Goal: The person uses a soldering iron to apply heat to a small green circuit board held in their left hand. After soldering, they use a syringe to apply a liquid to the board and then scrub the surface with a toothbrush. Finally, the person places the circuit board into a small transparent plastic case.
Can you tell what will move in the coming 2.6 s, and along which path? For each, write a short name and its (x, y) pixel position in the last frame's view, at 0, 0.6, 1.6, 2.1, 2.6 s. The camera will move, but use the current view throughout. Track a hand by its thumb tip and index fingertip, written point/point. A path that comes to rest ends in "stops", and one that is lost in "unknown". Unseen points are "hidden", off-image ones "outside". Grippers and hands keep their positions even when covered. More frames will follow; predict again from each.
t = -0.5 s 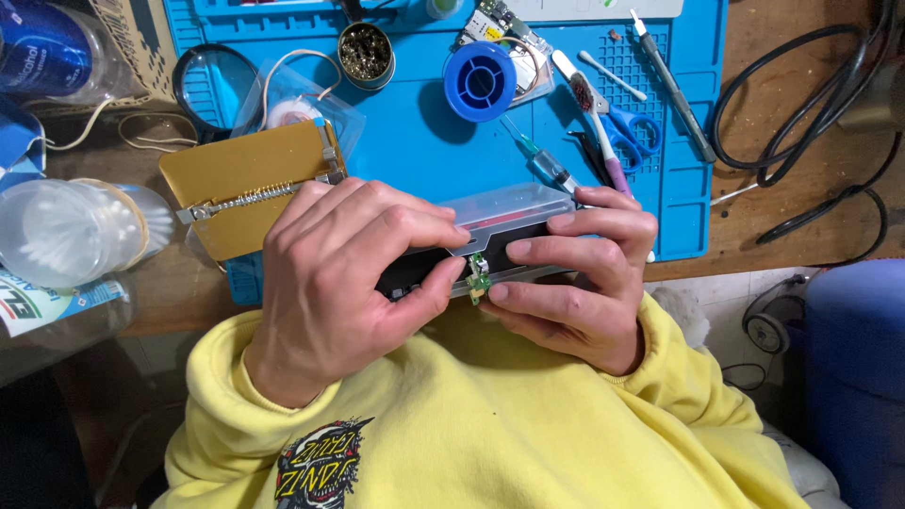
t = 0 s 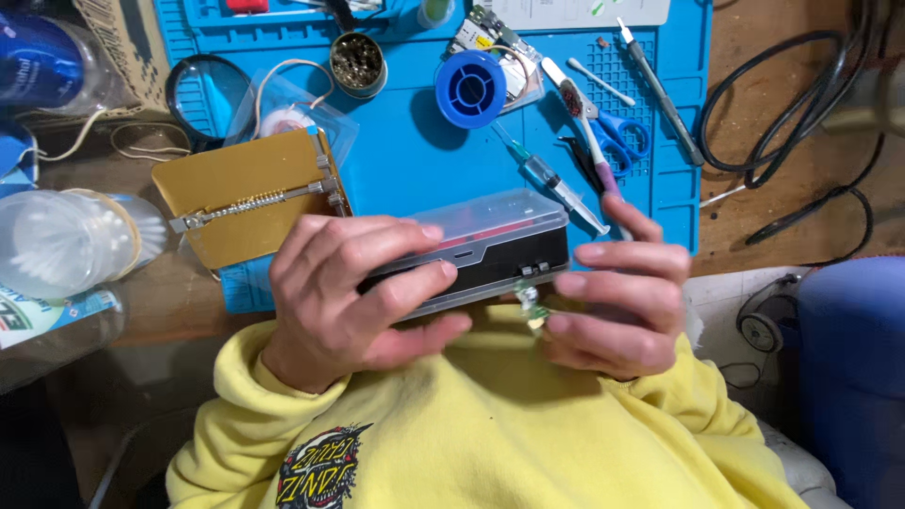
black and clear plastic case: (460, 254) (463, 232) (490, 247) (508, 268) (414, 264)
small green circuit board: (532, 307) (549, 280) (652, 224) (694, 230) (612, 298)
left hand: (470, 320)/(446, 267) (468, 276)/(454, 256) (488, 287)/(467, 221) (494, 306)/(502, 238) (369, 307)/(358, 164)
right hand: (560, 340)/(555, 325) (575, 302)/(571, 303) (669, 239)/(679, 246) (704, 254)/(725, 257) (641, 320)/(651, 302)

